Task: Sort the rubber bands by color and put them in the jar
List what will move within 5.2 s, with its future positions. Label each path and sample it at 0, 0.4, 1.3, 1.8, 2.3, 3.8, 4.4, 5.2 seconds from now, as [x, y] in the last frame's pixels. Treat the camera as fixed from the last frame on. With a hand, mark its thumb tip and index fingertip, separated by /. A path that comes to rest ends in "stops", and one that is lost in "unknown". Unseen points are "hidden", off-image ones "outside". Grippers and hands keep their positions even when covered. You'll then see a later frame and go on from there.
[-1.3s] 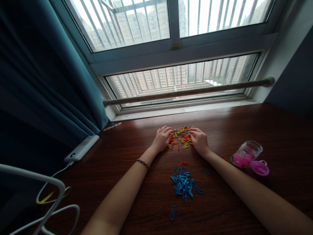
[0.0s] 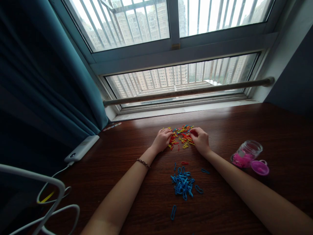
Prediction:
left hand: [171, 136]/[175, 135] [171, 136]/[173, 134] [171, 136]/[174, 134] [172, 135]/[174, 132] [184, 171]/[192, 167] [170, 134]/[173, 131] [188, 167]/[189, 165] [177, 138]/[181, 135]
right hand: [192, 133]/[189, 133] [191, 133]/[189, 133] [179, 143]/[177, 144] [190, 134]/[186, 132] [191, 135]/[188, 135] [190, 135]/[185, 133] [189, 135]/[187, 131] [185, 137]/[187, 132]

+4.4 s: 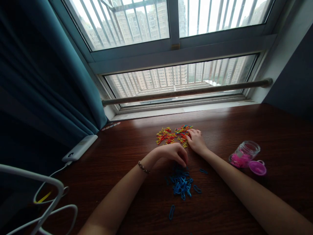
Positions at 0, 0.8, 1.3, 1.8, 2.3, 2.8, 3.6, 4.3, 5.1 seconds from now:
pile of red and yellow rubber bands: [174, 136] [178, 135] [179, 135] [179, 137] [178, 137] [179, 136] [179, 137] [177, 135] [181, 135]
left hand: [186, 167]/[188, 165] [176, 138]/[179, 135] [176, 138]/[178, 136] [173, 136]/[176, 135] [169, 135]/[172, 133] [175, 138]/[179, 137] [173, 136]/[176, 135] [179, 161]/[184, 158] [174, 135]/[176, 131]
right hand: [188, 135]/[186, 131] [184, 137]/[185, 132] [187, 135]/[187, 132] [191, 133]/[187, 132] [189, 133]/[186, 132] [188, 135]/[188, 135] [189, 131]/[188, 133] [191, 132]/[188, 131] [182, 162]/[176, 160]

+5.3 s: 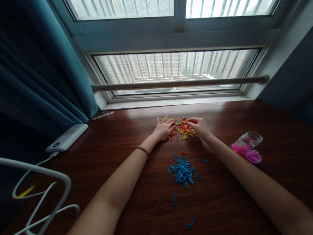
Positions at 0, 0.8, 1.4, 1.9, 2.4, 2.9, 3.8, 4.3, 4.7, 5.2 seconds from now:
left hand: [176, 126]/[176, 122] [176, 128]/[177, 122] [170, 123]/[171, 119] [180, 127]/[178, 128] [187, 147]/[188, 146] [174, 128]/[179, 125] [169, 122]/[170, 122] [166, 118]/[166, 119] [181, 141]/[182, 142] [181, 132]/[181, 133]
right hand: [186, 123]/[184, 123] [186, 121]/[182, 121] [186, 144]/[184, 149] [192, 116]/[190, 117] [187, 122]/[187, 119] [188, 122]/[186, 119] [186, 117]/[186, 116] [176, 134]/[174, 134] [184, 124]/[182, 124] [185, 120]/[183, 120]

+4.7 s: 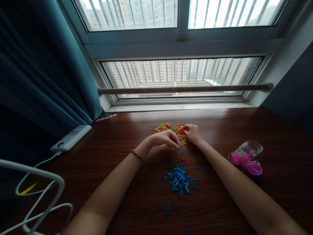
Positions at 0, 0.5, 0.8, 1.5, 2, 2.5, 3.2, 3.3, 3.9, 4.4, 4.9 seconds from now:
left hand: [178, 148]/[180, 149] [179, 139]/[180, 140] [166, 124]/[165, 129] [170, 128]/[170, 130] [170, 129]/[170, 130] [172, 131]/[175, 129] [170, 131]/[171, 131] [169, 129]/[169, 129] [173, 133]/[174, 134] [171, 132]/[172, 132] [171, 131]/[171, 132]
right hand: [184, 130]/[182, 129] [184, 126]/[183, 126] [175, 139]/[173, 139] [186, 127]/[184, 122] [186, 125]/[183, 126] [183, 128]/[179, 126] [181, 131]/[179, 130] [182, 131]/[179, 129] [182, 126]/[181, 124] [180, 148]/[175, 146] [180, 131]/[178, 128]

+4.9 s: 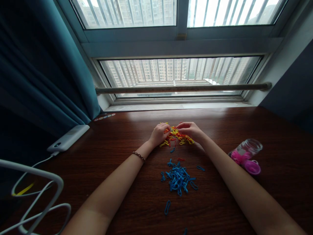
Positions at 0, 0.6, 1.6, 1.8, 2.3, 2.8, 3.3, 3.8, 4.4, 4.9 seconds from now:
single blue rubber band: [201, 168] [201, 168] [201, 168] [201, 168] [201, 168] [201, 168] [201, 168] [201, 168] [198, 176] hidden
left hand: [170, 131]/[170, 131] [172, 131]/[172, 127] [175, 160]/[174, 161] [173, 167]/[174, 168] [170, 165]/[173, 159] [174, 171]/[179, 168] [176, 174]/[180, 170] [175, 175]/[180, 172] [172, 171]/[174, 171] [174, 171]/[165, 181]
right hand: [179, 131]/[177, 128] [175, 131]/[173, 129] [172, 149]/[172, 150] [174, 151]/[172, 152] [180, 158]/[178, 157] [184, 161]/[182, 161] [192, 142]/[189, 139] [198, 150]/[198, 152] [206, 168]/[204, 172] [203, 186]/[196, 181]

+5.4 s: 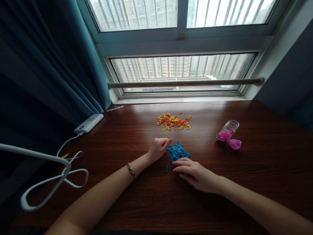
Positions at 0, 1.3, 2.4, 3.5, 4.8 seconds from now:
clear jar with pink bands: [228, 132] [228, 132] [228, 132] [228, 132] [220, 134]
left hand: [171, 141]/[164, 149] [173, 144]/[167, 151] [175, 147]/[170, 152] [169, 158]/[169, 156] [171, 147]/[175, 147]
right hand: [182, 178]/[172, 177] [182, 190]/[174, 178] [183, 180]/[175, 171] [190, 155]/[185, 156] [214, 132]/[230, 117]

